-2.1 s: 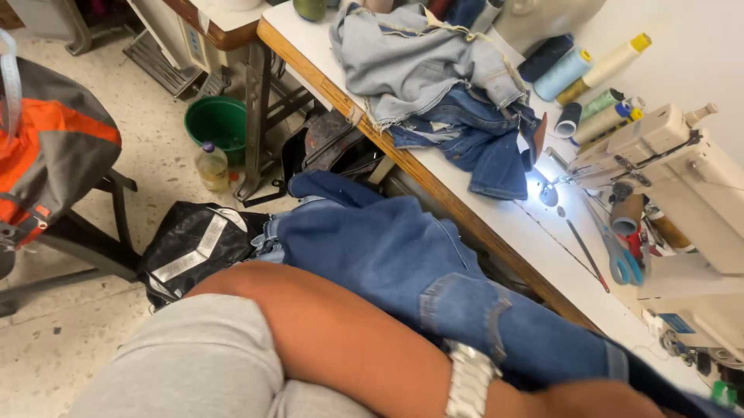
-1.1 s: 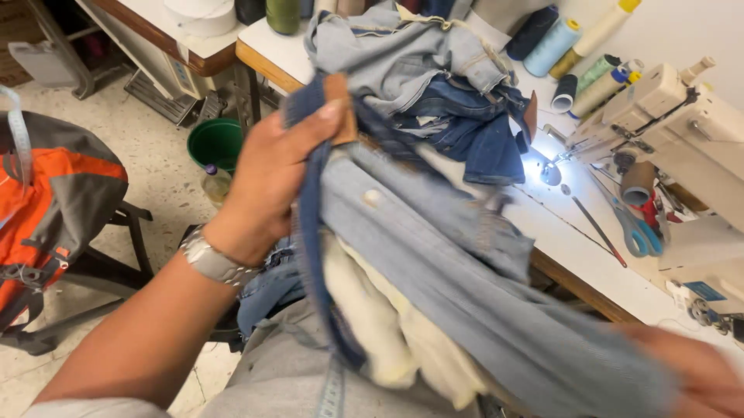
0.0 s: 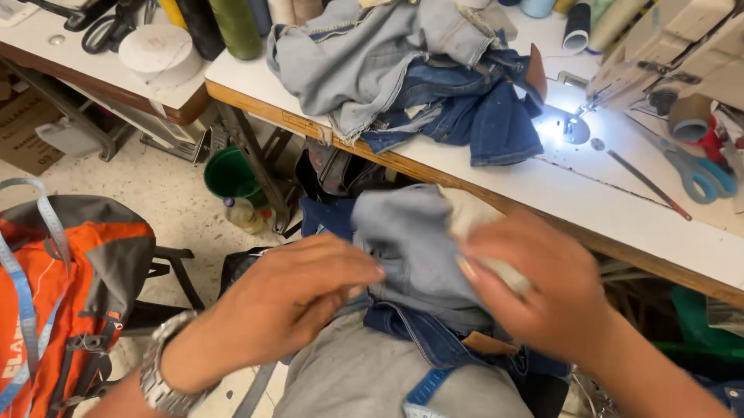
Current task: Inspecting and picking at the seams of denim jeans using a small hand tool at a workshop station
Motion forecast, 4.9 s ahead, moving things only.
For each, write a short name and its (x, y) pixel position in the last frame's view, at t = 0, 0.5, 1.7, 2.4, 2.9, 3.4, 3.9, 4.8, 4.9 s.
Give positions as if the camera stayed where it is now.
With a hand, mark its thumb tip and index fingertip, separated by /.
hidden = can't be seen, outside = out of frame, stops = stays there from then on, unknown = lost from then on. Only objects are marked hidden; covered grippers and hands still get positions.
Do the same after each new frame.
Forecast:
blue jeans with cream pocket lining: (430, 273) (476, 268) (442, 257) (436, 287) (430, 284) (439, 276) (435, 276) (444, 272) (445, 271)
left hand: (370, 301)/(390, 288) (420, 219)/(429, 209) (398, 223)/(396, 221) (407, 293)/(407, 263) (426, 275)/(415, 326) (437, 261)/(426, 298) (434, 258)/(422, 303) (432, 251)/(416, 287) (432, 250)/(416, 287)
right hand: (456, 260)/(452, 252) (523, 312)/(517, 302) (456, 305)/(448, 303) (478, 357)/(472, 340) (406, 293)/(385, 279) (430, 250)/(427, 244) (429, 240)/(423, 236) (498, 216)/(494, 212) (601, 175)/(597, 171)

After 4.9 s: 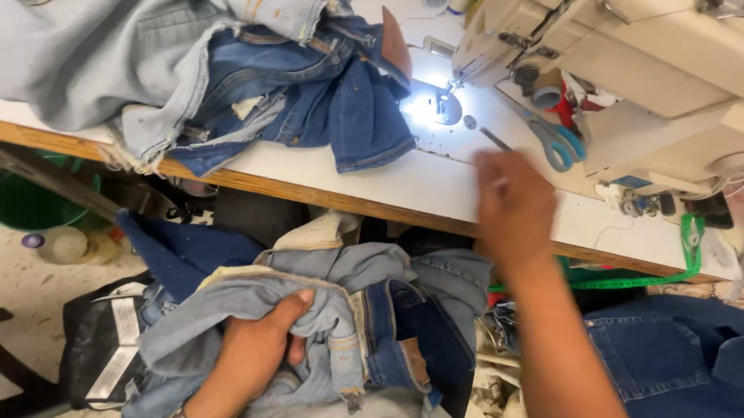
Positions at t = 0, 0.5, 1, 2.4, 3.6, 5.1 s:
blue jeans with cream pocket lining: (325, 319) (326, 315) (309, 320) (298, 314) (285, 317) (283, 316)
thin metal blade tool with red end: (496, 140) (466, 213) hidden hidden hidden hidden
left hand: (308, 294)/(292, 353) (310, 292)/(302, 349) (305, 299)/(297, 353) (308, 305)/(300, 355) (309, 310)/(301, 366) (306, 316)/(301, 371)
right hand: (473, 174)/(469, 169) (463, 224)/(473, 206) (353, 297)/(343, 286) (351, 313)/(336, 304) (330, 305)/(325, 300) (331, 316)/(330, 313)

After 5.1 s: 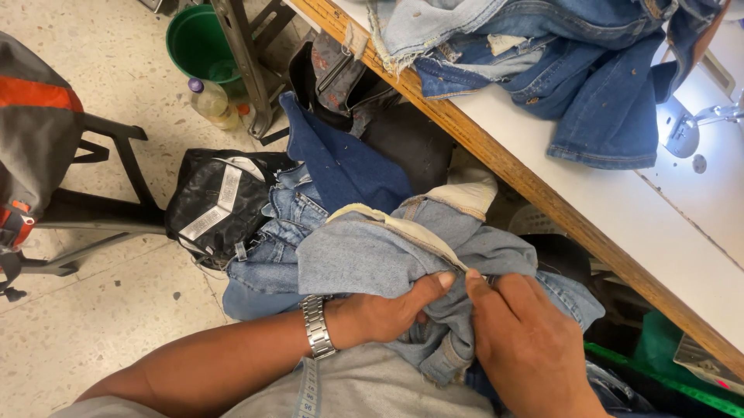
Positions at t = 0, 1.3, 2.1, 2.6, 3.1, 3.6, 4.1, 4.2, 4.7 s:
blue jeans with cream pocket lining: (424, 261) (418, 257) (425, 264) (424, 267) (431, 266) (449, 291) (435, 265) (435, 263) (420, 263)
thin metal blade tool with red end: hidden hidden (476, 260) (501, 234) (511, 273) (525, 310) (484, 236) (521, 248) hidden
left hand: (451, 274)/(419, 318) (451, 274)/(416, 314) (451, 274)/(419, 318) (446, 276)/(420, 317) (466, 286)/(451, 307) (482, 315)/(457, 357) (456, 280)/(450, 306) (457, 279)/(452, 305) (440, 303)/(454, 302)
right hand: (475, 286)/(474, 283) (469, 276)/(469, 276) (486, 277)/(482, 263) (449, 238)/(455, 262) (466, 266)/(458, 260) (485, 296)/(467, 305) (473, 256)/(455, 233) (516, 270)/(504, 235) (491, 303)/(478, 277)

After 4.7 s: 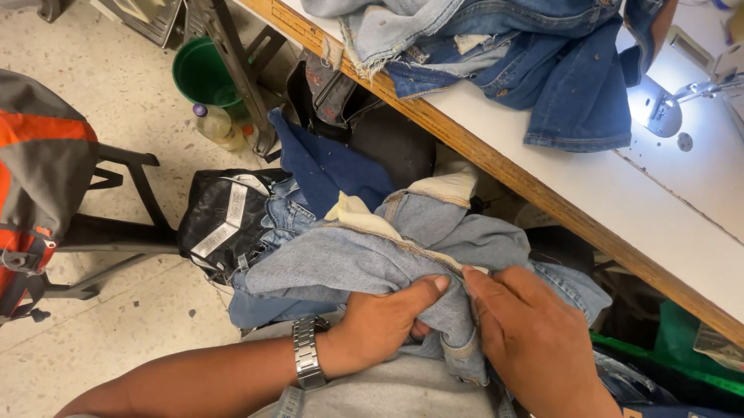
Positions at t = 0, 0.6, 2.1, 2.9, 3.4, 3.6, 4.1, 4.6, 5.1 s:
blue jeans with cream pocket lining: (413, 261) (414, 264) (404, 265) (403, 265) (407, 269) (406, 271) (404, 269) (428, 275) (429, 305)
thin metal blade tool with red end: hidden hidden hidden hidden hidden hidden hidden (512, 347) (464, 305)
left hand: (435, 300)/(450, 298) (443, 289)/(433, 327) (432, 288)/(423, 333) (432, 290)/(439, 283) (434, 301)/(441, 290) (437, 305)/(448, 287) (433, 295)/(440, 275) (465, 308)/(458, 333) (452, 350)/(432, 402)
right hand: (483, 296)/(468, 270) (473, 302)/(465, 286) (477, 299)/(462, 280) (482, 304)/(477, 299) (481, 300)/(470, 283) (484, 301)/(464, 283) (503, 315)/(499, 298) (493, 341)/(490, 332) (447, 319)/(424, 310)

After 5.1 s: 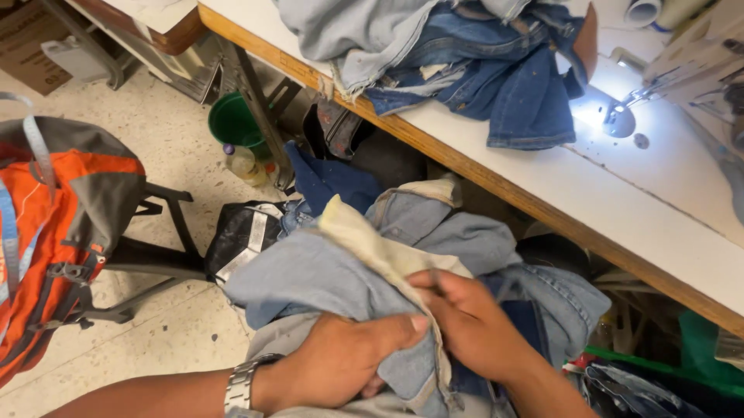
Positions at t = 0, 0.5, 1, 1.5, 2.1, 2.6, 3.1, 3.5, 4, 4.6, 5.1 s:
blue jeans with cream pocket lining: (401, 279) (405, 256) (398, 259) (398, 257) (394, 253) (395, 258) stops
thin metal blade tool with red end: (435, 281) (432, 269) (429, 258) (444, 250) (432, 283) hidden hidden hidden hidden hidden hidden
left hand: (419, 313)/(401, 357) (423, 275)/(422, 290) (392, 329)/(403, 303) (410, 281)/(410, 299) (409, 285)/(421, 292) (392, 319)/(414, 289) (391, 323)/(415, 288) (410, 300)/(416, 306) (391, 327)/(414, 289) (396, 322)/(420, 291) (391, 324)/(418, 295)
right hand: (418, 292)/(401, 289) (475, 232)/(464, 219) (415, 267)/(417, 257) (421, 259)/(417, 267) (444, 292)/(437, 266) (439, 297)/(432, 271) (436, 297)/(430, 272) (439, 313)/(436, 288) (445, 297)/(433, 272) (441, 299)/(431, 277) (435, 294)/(428, 276)

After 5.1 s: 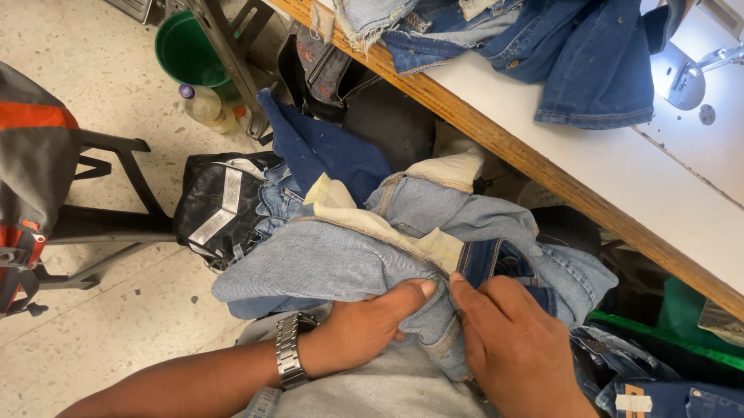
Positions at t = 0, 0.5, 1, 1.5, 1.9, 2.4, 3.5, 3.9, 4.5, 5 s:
blue jeans with cream pocket lining: (413, 253) (415, 253) (415, 255) (412, 248) (409, 248) (412, 251) (420, 262) (430, 267) (445, 270) (445, 280)
thin metal blade tool with red end: hidden (493, 292) (481, 256) hidden hidden hidden (496, 260) (501, 329) hidden hidden
left hand: (404, 321)/(435, 291) (404, 319)/(436, 295) (433, 288)/(441, 275) (424, 279)/(435, 269) (421, 273)/(419, 307) (424, 280)/(416, 314) (403, 273)/(408, 275) (435, 314)/(431, 349) (453, 302)/(420, 325) (452, 325)/(416, 375)
right hand: (465, 304)/(457, 283) (488, 297)/(485, 282) (445, 255)/(449, 277) (489, 286)/(470, 247) (473, 297)/(458, 270) (468, 298)/(462, 280) (451, 249)/(446, 270) (459, 319)/(453, 310) (475, 327)/(469, 322) (471, 322)/(453, 316)

